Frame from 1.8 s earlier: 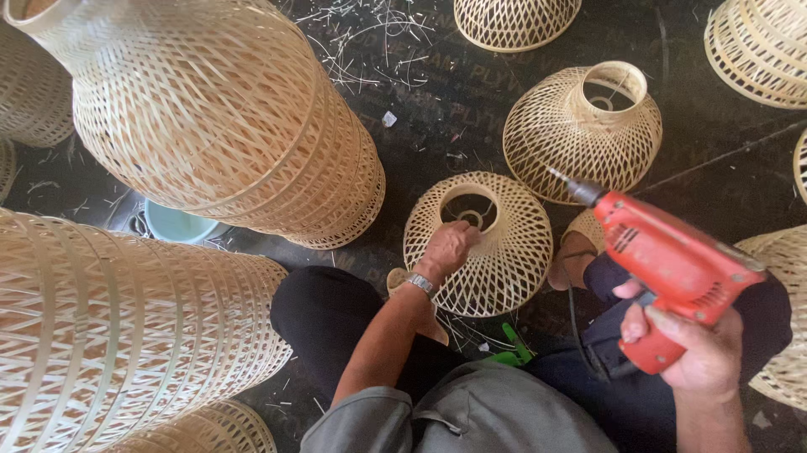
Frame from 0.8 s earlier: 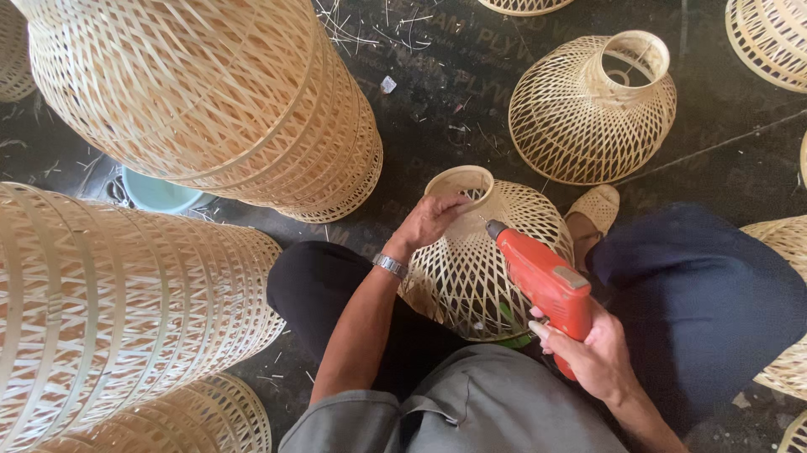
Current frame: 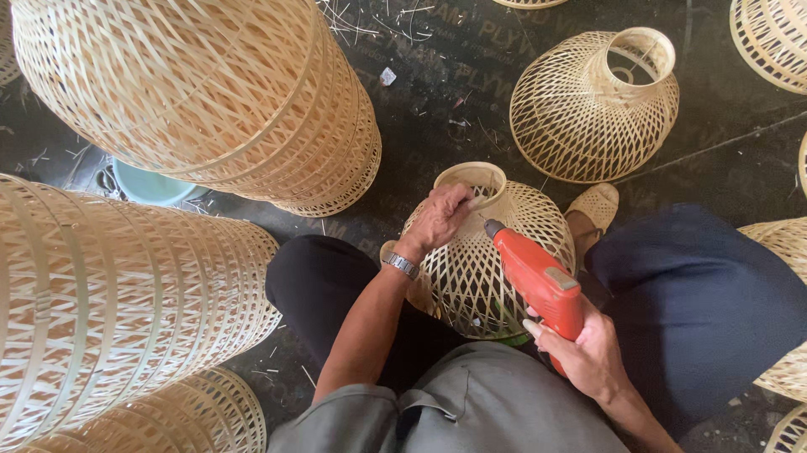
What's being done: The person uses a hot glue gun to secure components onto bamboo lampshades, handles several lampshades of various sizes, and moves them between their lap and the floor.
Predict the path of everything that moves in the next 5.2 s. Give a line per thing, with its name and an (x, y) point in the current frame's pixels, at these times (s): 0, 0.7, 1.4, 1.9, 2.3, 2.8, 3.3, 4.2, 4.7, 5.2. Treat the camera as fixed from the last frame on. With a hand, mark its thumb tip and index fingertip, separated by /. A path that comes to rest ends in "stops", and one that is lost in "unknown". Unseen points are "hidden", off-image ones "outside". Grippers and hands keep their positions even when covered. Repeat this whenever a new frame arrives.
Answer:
red electric drill: (538, 279) (515, 282) (512, 279) (521, 280) (523, 281) (527, 283) (549, 273) (532, 265) (525, 264) (514, 260)
left hand: (475, 203)/(467, 205) (474, 205)/(472, 206) (476, 204)/(472, 211) (478, 210)/(480, 209) (478, 209)/(478, 209) (471, 199)/(478, 201) (455, 190)/(451, 197) (460, 192)/(451, 203) (460, 199)/(461, 198) (463, 200)/(463, 200)
right hand: (534, 331)/(537, 303) (517, 328)/(538, 285) (513, 320)/(531, 281) (518, 328)/(539, 282) (521, 324)/(540, 285) (523, 328)/(543, 284) (550, 328)/(551, 292) (530, 316)/(534, 282) (521, 307)/(536, 277) (512, 299)/(529, 267)

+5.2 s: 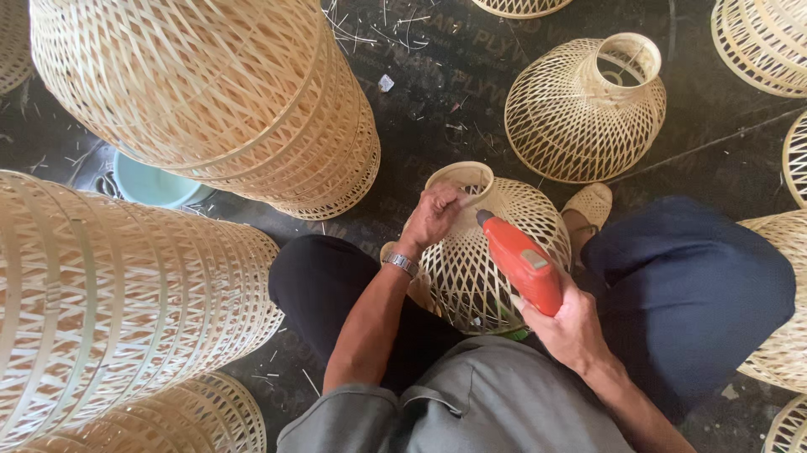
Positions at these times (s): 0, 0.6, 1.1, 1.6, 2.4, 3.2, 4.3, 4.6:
red electric drill: (520, 260) (598, 266) (617, 265) (603, 268) (542, 272) (534, 266) (528, 273) (541, 282)
woven bamboo lampshade: (485, 252) (484, 252) (456, 232) (461, 235) (478, 249) (481, 250) (479, 252) (486, 251)
left hand: (468, 201)/(468, 202) (468, 215)/(467, 201) (460, 230)/(450, 223) (472, 214)/(467, 204) (461, 203)/(456, 206) (459, 199)/(454, 202) (464, 208)/(463, 206) (462, 199)/(459, 202)
right hand: (517, 299)/(534, 267) (588, 317)/(591, 284) (598, 306)/(598, 286) (585, 310)/(586, 293) (539, 322)/(543, 291) (530, 313)/(532, 287) (522, 315)/(535, 278) (537, 331)/(548, 299)

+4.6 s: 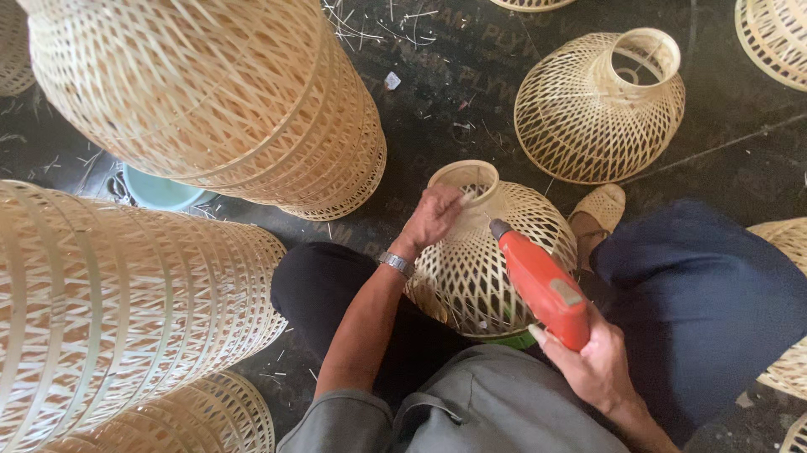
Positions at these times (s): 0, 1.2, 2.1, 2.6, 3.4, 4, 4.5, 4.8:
red electric drill: (543, 284) (537, 277) (528, 277) (629, 269) (691, 283) (691, 284) (727, 288) (741, 285)
woven bamboo lampshade: (489, 253) (494, 255) (495, 257) (482, 241) (474, 64) (508, 105) (521, 68) (465, 168)
left hand: (464, 201)/(462, 204) (471, 201)/(457, 209) (477, 206)/(466, 212) (469, 221)/(454, 220) (460, 223)/(468, 217) (387, 236)/(455, 221) (449, 236)/(453, 245) (448, 216)/(451, 225)
right hand: (540, 334)/(551, 302) (533, 317)/(547, 287) (529, 322)/(548, 275) (609, 323)/(617, 287) (661, 327)/(662, 304) (664, 315)/(669, 287) (696, 333)/(713, 291) (708, 334)/(716, 303)

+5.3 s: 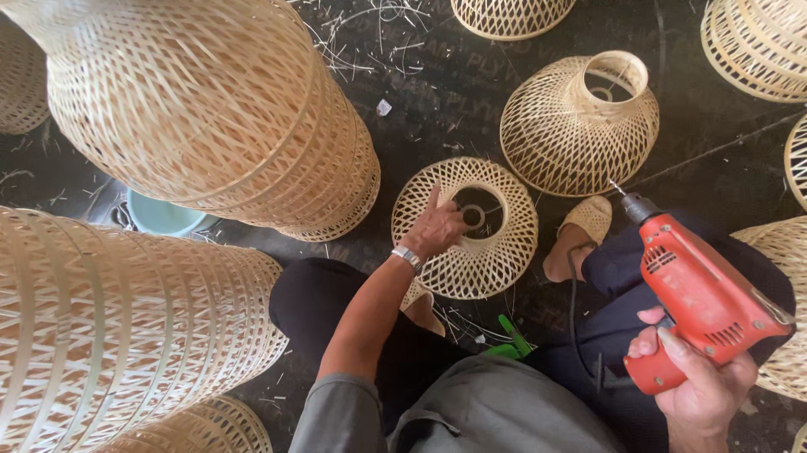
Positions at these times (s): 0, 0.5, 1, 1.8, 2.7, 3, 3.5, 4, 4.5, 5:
red electric drill: (701, 289) (685, 287) (684, 282) (692, 284) (695, 291) (687, 315) (677, 297) (636, 293) (555, 280) (529, 266)
woven bamboo lampshade: (465, 228) (463, 227) (468, 229) (445, 114) (512, 194) (491, 211) (493, 256) (486, 257) (489, 265) (486, 266)
left hand: (463, 236)/(465, 233) (493, 211)/(485, 209) (487, 235)/(490, 232) (532, 276)/(528, 237) (436, 196)/(442, 177) (432, 189)/(421, 185) (439, 213)/(447, 197) (444, 206)/(444, 209) (438, 202)/(445, 207) (439, 201)/(443, 209)
right hand: (677, 341)/(679, 315) (654, 337)/(661, 306) (655, 331)/(661, 302) (667, 325)/(672, 298) (670, 340)/(671, 309) (664, 370)/(659, 333) (660, 349)/(666, 307) (627, 347)/(620, 314) (555, 331)/(552, 301) (531, 314)/(530, 288)

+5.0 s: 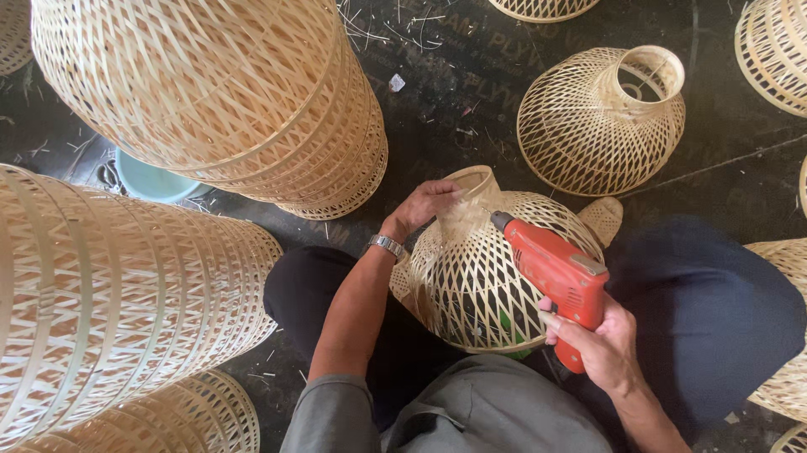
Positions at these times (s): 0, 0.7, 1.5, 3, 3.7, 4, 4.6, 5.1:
red electric drill: (555, 271) (542, 266) (535, 264) (519, 264) (552, 268) (545, 267) (541, 263) (537, 265)
right hand: (554, 319)/(554, 293) (541, 316)/(540, 290) (535, 314)/(532, 289) (525, 304)/(539, 265) (549, 318)/(550, 290) (539, 314)/(540, 287) (537, 310)/(539, 286) (530, 309)/(534, 291)

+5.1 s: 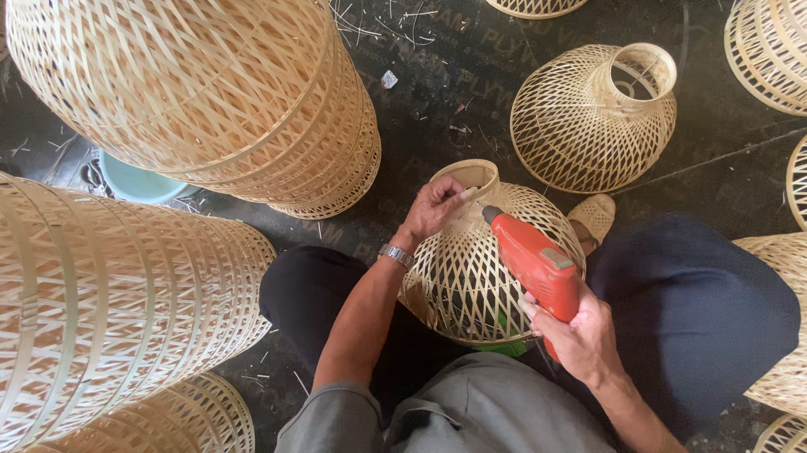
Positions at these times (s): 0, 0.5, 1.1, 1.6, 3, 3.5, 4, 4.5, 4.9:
red electric drill: (536, 263) (537, 264) (529, 260) (597, 279) (751, 268) (711, 219) (711, 222) (709, 220) (726, 255)
woven bamboo lampshade: (490, 257) (491, 258) (492, 263) (486, 258) outside outside outside outside outside
left hand: (469, 194)/(462, 202) (469, 196)/(463, 203) (473, 203)/(469, 208) (470, 203)/(469, 179) (542, 151)/(546, 159) unknown
right hand: (530, 307)/(533, 289) (531, 307)/(534, 287) (526, 298)/(539, 267) (582, 329)/(590, 292) (756, 324)/(725, 308) (728, 263)/(694, 259) (730, 263)/(698, 252) (722, 265)/(697, 251) (713, 290)/(688, 278)

